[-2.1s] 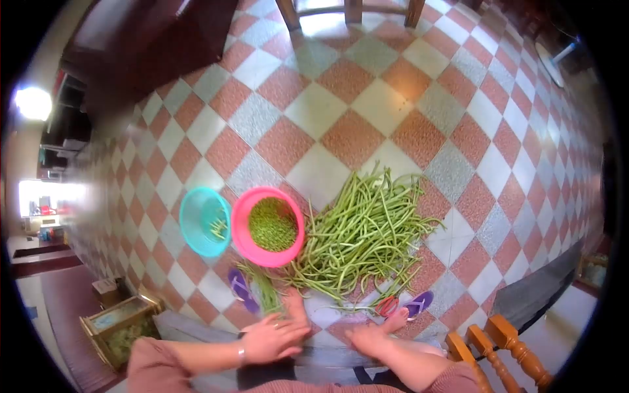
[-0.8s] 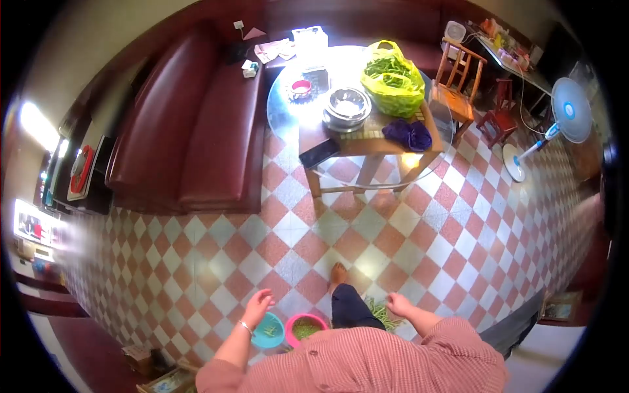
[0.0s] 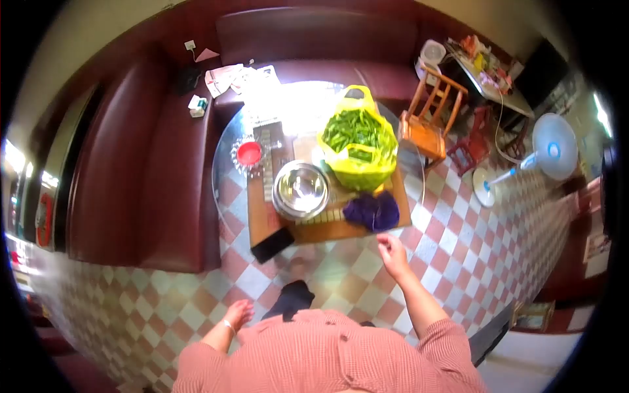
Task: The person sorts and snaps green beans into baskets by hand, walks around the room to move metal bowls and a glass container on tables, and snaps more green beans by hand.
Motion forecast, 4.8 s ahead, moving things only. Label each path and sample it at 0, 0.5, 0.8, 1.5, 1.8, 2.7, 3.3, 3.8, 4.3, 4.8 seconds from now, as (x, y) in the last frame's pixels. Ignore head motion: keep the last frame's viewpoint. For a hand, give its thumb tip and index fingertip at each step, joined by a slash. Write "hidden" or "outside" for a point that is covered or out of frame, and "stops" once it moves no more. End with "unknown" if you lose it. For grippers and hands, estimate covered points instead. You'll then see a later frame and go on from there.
yellow-green plastic bag of vegetables: (360, 145) (358, 145) (357, 150) (444, 147) (448, 183) (406, 222) stops
stack of stainless steel bowls: (301, 190) (301, 190) (301, 190) (301, 190) (301, 190) (301, 190) (302, 192) (336, 208) (458, 245) (505, 203)
left hand: (245, 302)/(247, 300) (233, 299)/(233, 298) (282, 345)/(283, 344) (330, 293)/(327, 292) (337, 296)/(334, 295) (238, 305)/(236, 306) (289, 196)/(270, 193) (322, 210)/(309, 204) (455, 239)/(443, 230) (502, 194)/(491, 187)
right hand: (381, 246)/(380, 238) (366, 90)/(365, 92) (353, 103)/(356, 87) (479, 117)/(476, 114) (471, 166)/(467, 162) (449, 174)/(451, 173) (314, 180)/(315, 171) (356, 209)/(360, 193) (478, 255)/(474, 241) (526, 205)/(514, 205)

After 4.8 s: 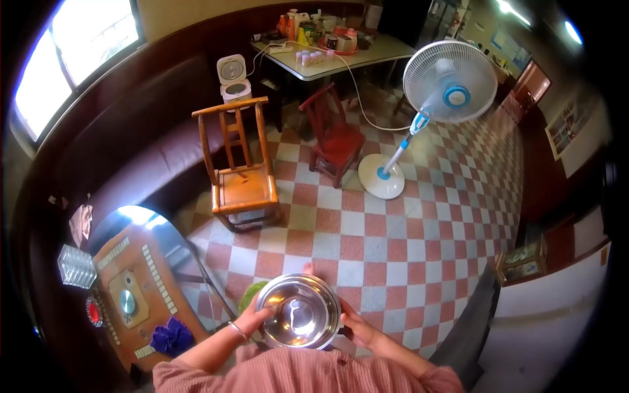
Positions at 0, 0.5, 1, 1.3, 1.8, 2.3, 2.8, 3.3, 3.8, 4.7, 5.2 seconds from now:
stack of stainless steel bowls: (298, 312) (290, 167) (305, 98) (299, 70) (278, 46) (287, 49) (302, 49) stops
left hand: (274, 309)/(268, 290) (271, 167)/(262, 159) (291, 100)/(281, 103) (287, 71)/(279, 74) (269, 47)/(270, 51) (281, 46)/(275, 50) (295, 44)/(288, 51) (271, 62)/(270, 64) (259, 137)/(257, 139) (168, 296)/(168, 300) (98, 278)/(98, 285)
right hand: (340, 315)/(332, 298) (318, 157)/(315, 153) (320, 87)/(317, 87) (312, 60)/(310, 61) (287, 37)/(290, 39) (294, 40)/(294, 44) (330, 37)/(331, 37) (315, 90)/(314, 91) (269, 125)/(266, 128) (131, 229)/(133, 230) (79, 247)/(82, 251)

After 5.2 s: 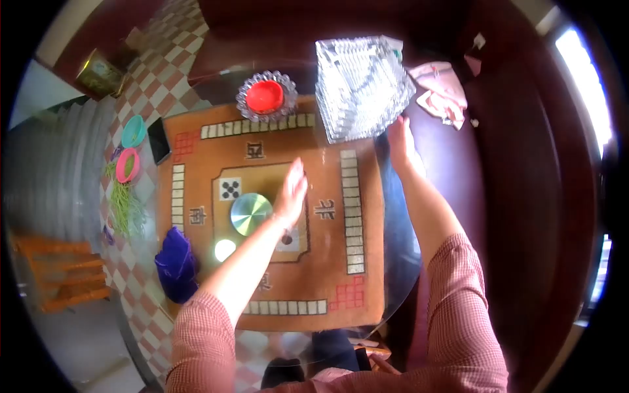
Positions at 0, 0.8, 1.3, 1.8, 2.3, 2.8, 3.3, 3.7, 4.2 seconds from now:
square cut-glass vase: (362, 88) (355, 174) (315, 334) (298, 356) (279, 350) (291, 380) outside (441, 379) (472, 324)
left hand: (307, 182)/(299, 161) (308, 212)/(316, 198) (271, 335)/(279, 308) (272, 312)/(280, 310) (275, 312)/(286, 319) (299, 342)/(306, 348) (373, 384)/(374, 389) (451, 344)/(450, 351) (483, 297)/(478, 296)
right hand: (403, 123)/(393, 121) (380, 217)/(374, 205) (331, 338)/(323, 327) (319, 336)/(309, 327) (328, 336)/(319, 327) (331, 370)/(328, 357) outside (451, 377)/(451, 368) unknown

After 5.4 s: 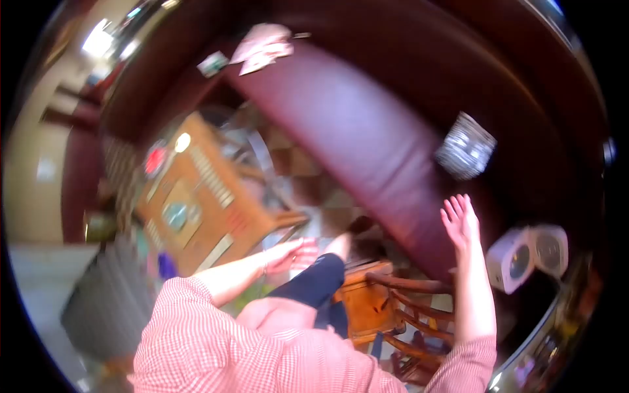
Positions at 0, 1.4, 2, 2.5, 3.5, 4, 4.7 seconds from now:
glass ashtray with red center: (155, 159) (163, 173) (307, 149) (428, 126) (169, 260) hidden hidden
purple cloth: (167, 266) (167, 266) (167, 266) (167, 266) (167, 266) (194, 304) (165, 319)
left hand: (302, 239)/(315, 241) (173, 186)/(175, 186) (290, 178)/(288, 171) (292, 159)/(296, 148) (225, 327)/(227, 322) outside (218, 376)/(221, 374)
right hand: (469, 198)/(459, 196) (227, 223)/(226, 202) (328, 178)/(328, 181) (430, 143)/(424, 145) (171, 270)/(161, 261) (203, 311)/(196, 305) (187, 333)/(176, 322)

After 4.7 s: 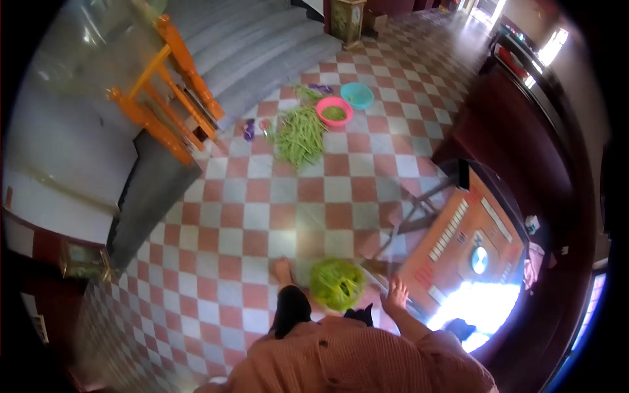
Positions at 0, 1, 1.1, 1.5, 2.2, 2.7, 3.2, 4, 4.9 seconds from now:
left hand: (289, 315)/(290, 313) (198, 227)/(200, 228) (191, 221)/(192, 221) (170, 168)/(171, 170) (232, 48)/(233, 50) (263, 35)/(265, 37) (305, 35)/(306, 38) (281, 86)/(282, 91) (293, 67)/(293, 70)
right hand: (381, 296)/(391, 277) (329, 232)/(329, 226) (305, 183)/(308, 183) (259, 128)/(261, 130) (257, 103)/(259, 109) (251, 76)/(251, 80) (267, 57)/(268, 60) (269, 118)/(269, 118) (284, 78)/(285, 78)

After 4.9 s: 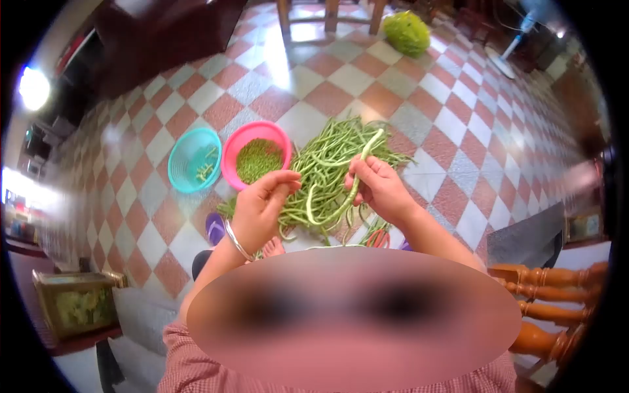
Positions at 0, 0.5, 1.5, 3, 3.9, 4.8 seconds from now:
long green bean: (356, 182) (404, 189) (384, 193) (364, 189) (351, 206) (344, 189)
left hand: (287, 187)/(296, 177) (358, 210)/(365, 222) (343, 225)/(360, 243) (335, 215)/(339, 227) (340, 220)/(342, 232) (321, 194)/(327, 205)
right hand: (357, 162)/(352, 171) (370, 200)/(358, 197) (400, 171)/(394, 172) (393, 175)/(388, 171) (369, 194)/(363, 189) (381, 176)/(374, 176)

